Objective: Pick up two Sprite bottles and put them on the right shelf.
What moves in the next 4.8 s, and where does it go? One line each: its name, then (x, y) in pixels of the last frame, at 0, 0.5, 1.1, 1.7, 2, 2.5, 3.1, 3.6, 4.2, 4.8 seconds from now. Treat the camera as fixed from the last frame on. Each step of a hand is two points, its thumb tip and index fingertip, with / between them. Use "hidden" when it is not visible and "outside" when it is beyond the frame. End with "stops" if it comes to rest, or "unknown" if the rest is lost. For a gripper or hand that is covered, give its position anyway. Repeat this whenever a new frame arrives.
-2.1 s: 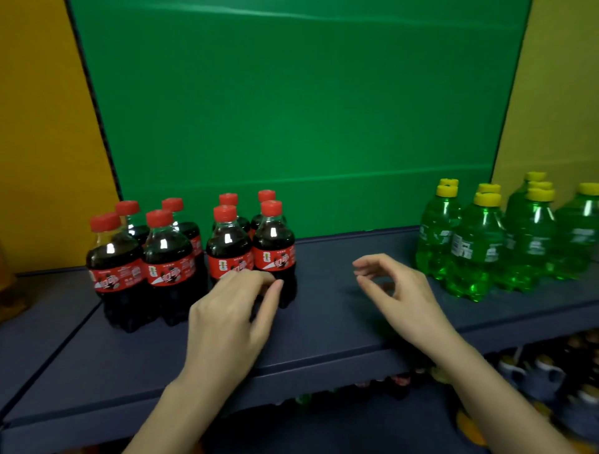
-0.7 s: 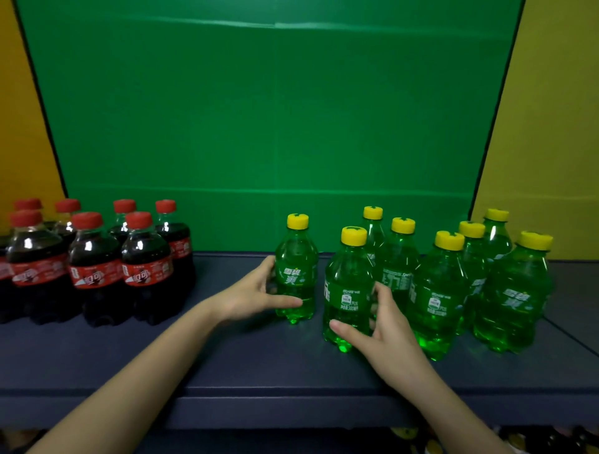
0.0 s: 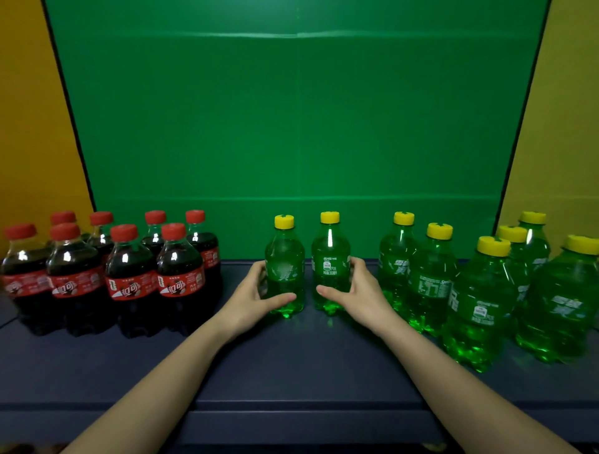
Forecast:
green Sprite bottle with yellow cap: (285, 268) (281, 265) (290, 257) (285, 246) stops
green Sprite bottle with yellow cap: (330, 265) (337, 266) (327, 257) (323, 247) stops
green Sprite bottle with yellow cap: (398, 260) (398, 260) (398, 260) (398, 260) (398, 260) (397, 260) (388, 268) (308, 265) (285, 275) (285, 275)
green Sprite bottle with yellow cap: (431, 280) (431, 280) (431, 280) (431, 280) (431, 280) (431, 280) (434, 279) (365, 266) (333, 271) (327, 274)
left hand: (292, 298)/(282, 264) (291, 294)/(279, 264) (301, 283)/(284, 255) (288, 278)/(271, 257) (336, 291)/(332, 274) (412, 290)/(382, 254) (405, 292)/(379, 266) (323, 295)/(308, 260) (298, 304)/(287, 268) (297, 307)/(286, 271)
right hand: (315, 286)/(342, 258) (319, 294)/(340, 260) (310, 278)/(343, 251) (326, 281)/(350, 252) (405, 327)/(412, 289) (426, 314)/(465, 276) (407, 296)/(451, 273) (351, 296)/(368, 261) (322, 299)/(336, 262) (314, 299)/(334, 258)

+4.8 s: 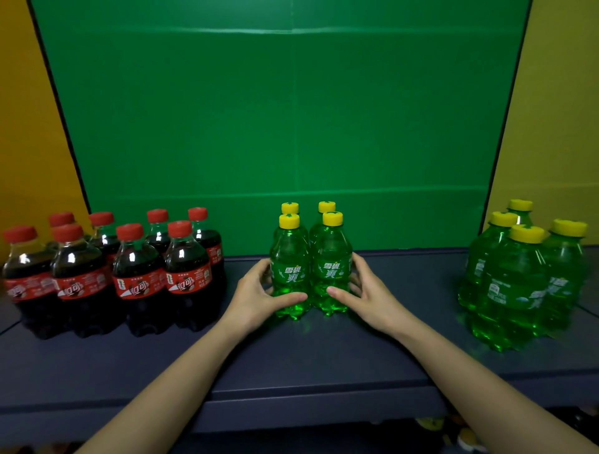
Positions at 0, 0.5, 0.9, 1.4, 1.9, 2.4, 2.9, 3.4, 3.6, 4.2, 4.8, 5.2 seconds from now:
green Sprite bottle with yellow cap: (486, 258) (486, 258) (486, 258) (486, 258) (484, 253) (455, 268) (399, 257) (379, 248) (373, 246) (364, 245) (368, 236) (368, 236)
green Sprite bottle with yellow cap: (512, 289) (512, 289) (512, 289) (512, 289) (517, 292) (539, 292) (463, 256) (414, 244) (408, 242) (400, 243) (403, 235) (403, 235)
left hand: (303, 299)/(290, 265) (306, 298)/(289, 265) (292, 275)/(288, 271) (463, 274)/(458, 262) (474, 297)/(466, 261) (464, 302)/(438, 266) (407, 283)/(390, 252) (386, 270)/(358, 246) (380, 266)/(353, 247) (377, 269)/(345, 247) (436, 282)/(440, 265) (511, 270)/(482, 248)
right hand: (321, 289)/(336, 250) (328, 292)/(337, 255) (431, 308)/(422, 291) (500, 328)/(536, 278) (492, 329)/(525, 280) (512, 325)/(545, 276) (443, 275)/(472, 243) (400, 259)/(424, 239) (394, 259)/(419, 236) (391, 269)/(409, 243) (551, 294)/(588, 265) (530, 302)/(551, 276)

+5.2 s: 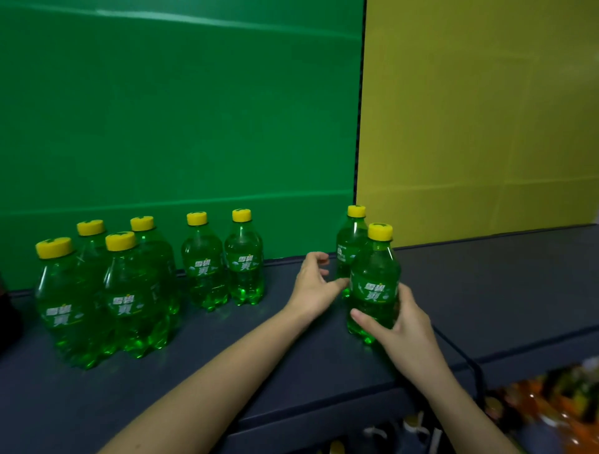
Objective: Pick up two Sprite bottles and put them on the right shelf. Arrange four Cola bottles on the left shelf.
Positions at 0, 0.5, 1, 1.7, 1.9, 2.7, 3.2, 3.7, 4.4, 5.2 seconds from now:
green Sprite bottle with yellow cap: (71, 305) (71, 305) (71, 305) (71, 305) (71, 305) (71, 305) (73, 306) (82, 303) (95, 300) (97, 298)
green Sprite bottle with yellow cap: (134, 297) (134, 297) (134, 297) (134, 297) (134, 297) (134, 297) (134, 297) (133, 296) (146, 294) (148, 295)
green Sprite bottle with yellow cap: (351, 248) (355, 251) (295, 253) (203, 290) (203, 287) (202, 284) stops
green Sprite bottle with yellow cap: (374, 285) (435, 258) (376, 250) (257, 275) (253, 280) (250, 278) (247, 278) (243, 278) (238, 279) (189, 291)
left hand: (349, 279)/(329, 257) (376, 268)/(337, 251) (315, 279)/(279, 259) (234, 309)/(198, 290) (233, 306)/(199, 288) (216, 315)/(172, 285) (96, 341)/(36, 280) (96, 342)/(98, 276) (118, 335)/(104, 283) outside
right hand: (349, 315)/(373, 284) (407, 283)/(431, 257) (352, 279)/(369, 248) (239, 309)/(256, 270) (237, 314)/(252, 274) (235, 314)/(259, 270) (231, 308)/(263, 249) (227, 302)/(254, 253) (222, 312)/(248, 260) (59, 388)/(55, 375)

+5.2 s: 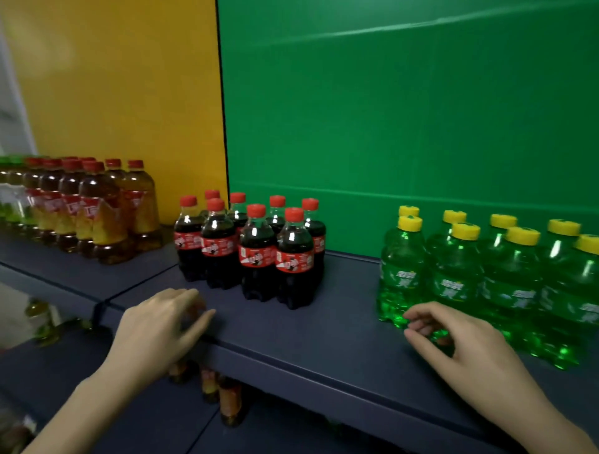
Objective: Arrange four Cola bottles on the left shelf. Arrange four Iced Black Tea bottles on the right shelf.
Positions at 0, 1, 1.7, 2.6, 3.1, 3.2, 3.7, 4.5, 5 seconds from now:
cola bottle with red cap: (258, 254) (258, 254) (244, 249) (231, 246) (231, 246) (231, 246) hidden hidden hidden
cola bottle with red cap: (295, 259) (285, 258) (278, 254) (277, 253) (277, 253) hidden hidden hidden hidden
left hand: (214, 310)/(200, 317) (187, 259)/(198, 218) (187, 258)/(203, 224) (135, 263)/(168, 245) outside outside outside (16, 228)/(31, 208) (30, 218)/(64, 196)
right hand: (404, 339)/(402, 327) (273, 277)/(305, 235) (255, 268)/(293, 233) (249, 285)/(294, 272) (167, 285)/(163, 275) (141, 283)/(137, 272) (4, 251)/(57, 254) (38, 233)/(116, 217) (67, 227)/(117, 198)

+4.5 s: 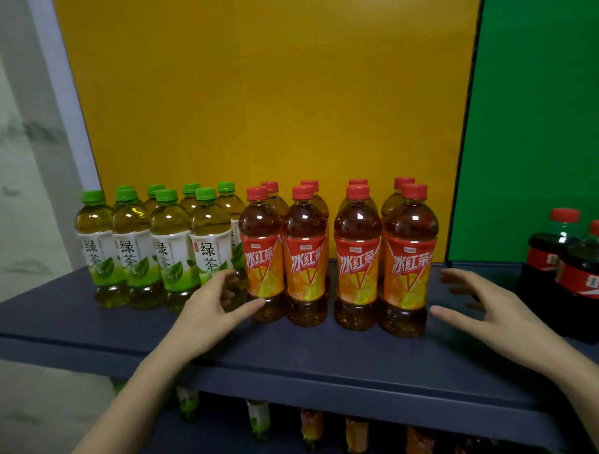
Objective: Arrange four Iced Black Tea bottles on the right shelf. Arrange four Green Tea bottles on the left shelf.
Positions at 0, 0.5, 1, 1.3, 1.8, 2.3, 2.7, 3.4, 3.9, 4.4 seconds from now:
green tea bottle with white label: (212, 250) (212, 250) (212, 250) (212, 250) (212, 250) (212, 250) (212, 250) (212, 253) (193, 251) (203, 251)
left hand: (264, 305)/(240, 268) (288, 285)/(269, 242) (292, 287)/(273, 244) (301, 288)/(276, 244) (290, 282)/(274, 248) (157, 272)/(162, 273) (81, 270)/(71, 264) (102, 283)/(99, 253) (75, 281)/(114, 239) (70, 278)/(114, 250)
right hand: (439, 316)/(434, 266) (389, 293)/(406, 237) (385, 295)/(397, 244) (385, 293)/(398, 242) (387, 294)/(388, 253) unknown

